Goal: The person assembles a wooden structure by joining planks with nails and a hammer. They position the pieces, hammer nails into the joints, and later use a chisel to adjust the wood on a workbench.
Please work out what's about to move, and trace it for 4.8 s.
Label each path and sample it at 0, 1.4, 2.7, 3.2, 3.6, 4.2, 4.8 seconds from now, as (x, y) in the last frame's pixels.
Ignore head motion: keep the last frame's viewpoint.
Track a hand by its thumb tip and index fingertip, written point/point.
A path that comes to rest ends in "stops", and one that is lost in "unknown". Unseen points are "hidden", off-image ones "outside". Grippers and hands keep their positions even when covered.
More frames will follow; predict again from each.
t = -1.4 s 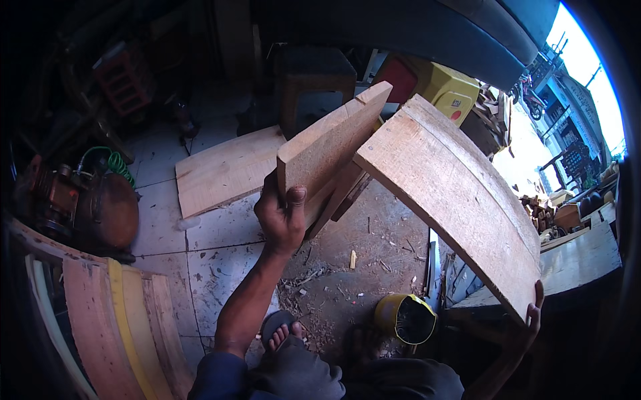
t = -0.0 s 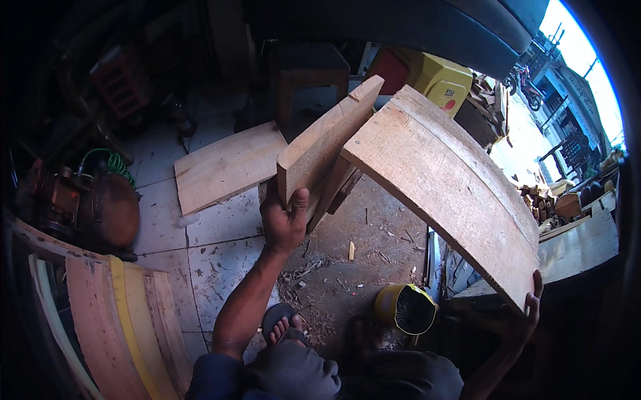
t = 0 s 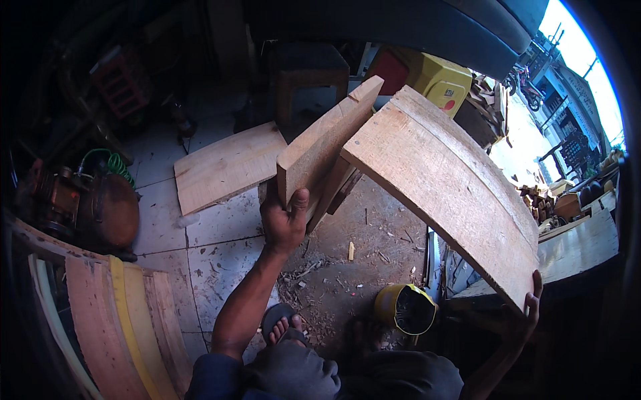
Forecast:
large L-shaped wooden plank assembly: (451, 185) (450, 188) (428, 154) (418, 212) (406, 213) (389, 254) (444, 242)
wooden panel with cross batten: (322, 140) (343, 52) stops
pale wooden panel with cross batten: (230, 166) (232, 164) (187, 188) (215, 207) (246, 198) (255, 213) (260, 229)
left hand: (305, 192)/(289, 168) (260, 177)/(248, 161) (136, 185)/(137, 174) (180, 223)/(168, 206) (249, 249)/(225, 223) (253, 262)/(232, 231) (273, 154)/(272, 140)
right hand: (533, 296)/(536, 271) (531, 303)/(535, 283) (525, 245)/(539, 222) (423, 340)/(409, 337) outside/(367, 362) (467, 243)/(455, 223) (493, 261)/(483, 243)

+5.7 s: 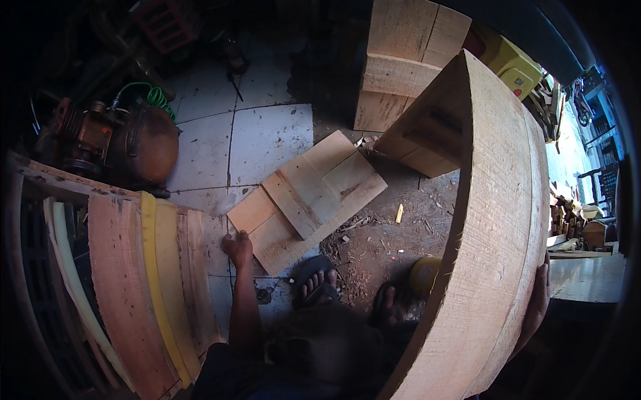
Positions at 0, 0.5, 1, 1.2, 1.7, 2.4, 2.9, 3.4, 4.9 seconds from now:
large L-shaped wooden plank assembly: (491, 220) (494, 160) (482, 132) (488, 121) (477, 156) (481, 161) (490, 179) (477, 179) (502, 191)
pale wooden panel with cross batten: (306, 200) (324, 180) (375, 151) (417, 187) (400, 228) (390, 236) (377, 245) (392, 245) (397, 259)
crumpled white plastic wad: (226, 240) (225, 153) (259, 91) (331, 52) hidden hidden hidden (267, 120) hidden
left hand: (242, 233)/(230, 235) (281, 173)/(271, 157) (331, 95)/(330, 111) (390, 99)/(391, 119) (346, 118)/(357, 97) (317, 120)/(360, 140) (335, 140)/(353, 150) (276, 128)/(251, 119) (365, 143)/(388, 127)
right hand: (544, 264)/(536, 247) (558, 203)/(546, 198) (549, 170)/(539, 169) (551, 164)/(540, 161) (547, 193)/(539, 185) (542, 186)/(537, 175) (548, 213)/(544, 200) (547, 212)/(543, 199) (491, 294)/(488, 252)

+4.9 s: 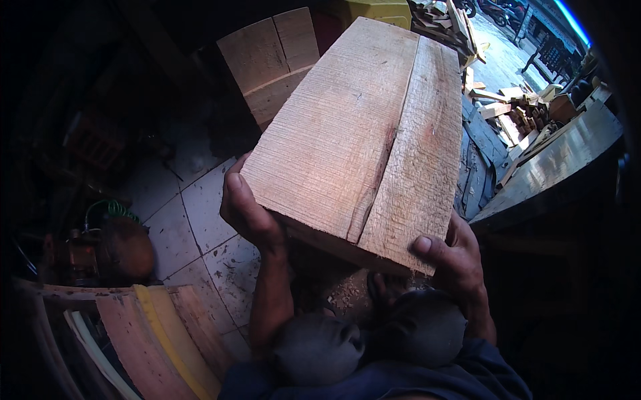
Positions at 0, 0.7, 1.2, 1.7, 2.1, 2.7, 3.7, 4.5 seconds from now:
large L-shaped wooden plank assembly: (371, 140) (365, 143) (383, 141) (347, 142) (362, 142) (322, 146) (360, 132) (339, 91)
pale wooden panel with cross batten: (340, 250) (341, 257) (359, 248) (322, 255) (309, 256) (287, 257) stops
left hand: (226, 180)/(252, 154) (236, 189)/(243, 162) (246, 186)/(257, 161) (273, 181)/(278, 176) (197, 200)/(214, 167) (174, 186)/(186, 193) (248, 220)/(252, 187) (236, 202)/(265, 179)
right hand: (419, 239)/(412, 199) (423, 248)/(420, 204) (435, 231)/(429, 221) (426, 237)/(428, 232) (434, 238)/(434, 234) (408, 247)/(409, 249) (478, 188)/(475, 187) (252, 182)/(249, 172)

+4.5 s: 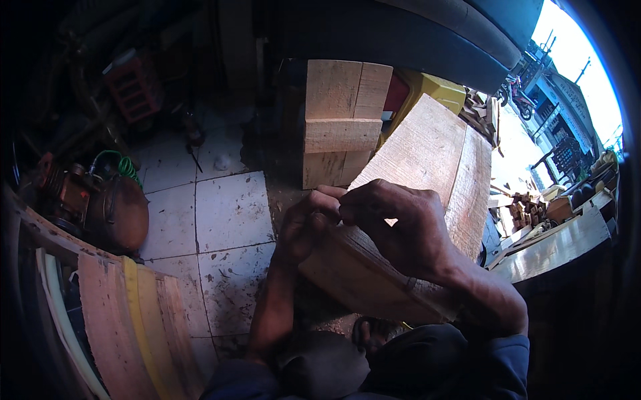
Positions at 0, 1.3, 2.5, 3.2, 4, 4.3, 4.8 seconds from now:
large L-shaped wooden plank assembly: (436, 170) (399, 196) (410, 210) (427, 204) (413, 200) (399, 207) (438, 199)
claw hammer with wooden handle: hidden (408, 391) (427, 179) (414, 189) (490, 139) (453, 151) (417, 223)
steel nail: (340, 222) (273, 198) (334, 215) (338, 225) stops
left hand: (319, 223)/(340, 212) (280, 207)/(286, 210) (341, 226)/(334, 228) (359, 264)/(333, 184) (350, 267)/(324, 191) (340, 267)/(313, 187) (366, 266)/(344, 179)
right hand: (352, 214)/(350, 204) (413, 372)/(415, 374) (447, 257)/(437, 195) (461, 246)/(459, 185) (507, 218)/(518, 164) (498, 219)/(502, 164) (464, 259)/(464, 207)

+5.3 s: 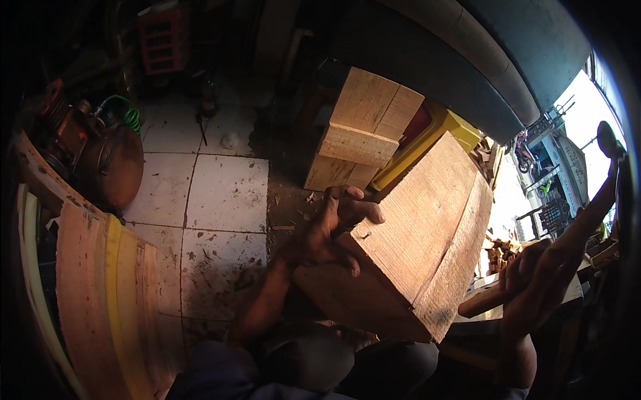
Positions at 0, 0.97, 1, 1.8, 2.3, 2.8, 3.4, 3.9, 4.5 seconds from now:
large L-shaped wooden plank assembly: (431, 230) (411, 227) (414, 229) (411, 225) (393, 225) (382, 218) (359, 193) (363, 186) (357, 182)
pale wooden panel with cross batten: (353, 298) (353, 298) (353, 298) (353, 298) (341, 301) (333, 293) (280, 260) (380, 313) (380, 313)
claw hammer with wooden handle: (591, 210) (454, 229) (511, 215) (501, 235) (487, 317) (402, 339) (432, 335) (373, 374) (370, 374)
left hand: (357, 284)/(360, 192) (353, 281)/(352, 191) (349, 281)/(347, 190) (352, 275)/(339, 190) (324, 275)/(321, 230) (319, 266)/(319, 226) (287, 247)/(283, 217) (358, 287)/(354, 233) (348, 292)/(349, 239)
right hand: (541, 257)/(550, 231) (464, 285)/(493, 234) (470, 277)/(503, 223) (482, 281)/(491, 257) (463, 335)/(472, 317) (417, 356)/(398, 342) (434, 348)/(455, 329) (373, 372)/(381, 366) (385, 271)/(384, 269)

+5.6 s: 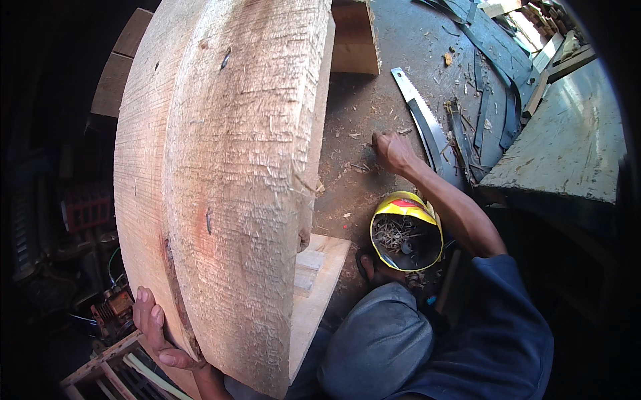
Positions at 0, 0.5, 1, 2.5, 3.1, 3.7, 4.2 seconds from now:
large L-shaped wooden plank assembly: (210, 180) (211, 191) (287, 142) stops
claw hammer with wooden handle: (449, 280) (449, 280) (449, 280) (449, 280) (451, 268) (467, 254) (492, 275)
rusty nail: hidden hidden hidden (349, 283) (313, 291) (202, 302) (195, 307)
left hand: (166, 357)/(156, 308) (163, 349)/(152, 294) (144, 377)/(125, 339) (343, 286)/(345, 277) (314, 293)/(315, 285) (185, 308)/(167, 288) (197, 316)/(183, 303)
right hand: (379, 147)/(379, 143) (404, 148)/(402, 144) (323, 169)/(320, 164) (351, 285)/(354, 282) (430, 279)/(440, 265) (460, 276)/(472, 271) (469, 313)/(480, 295)

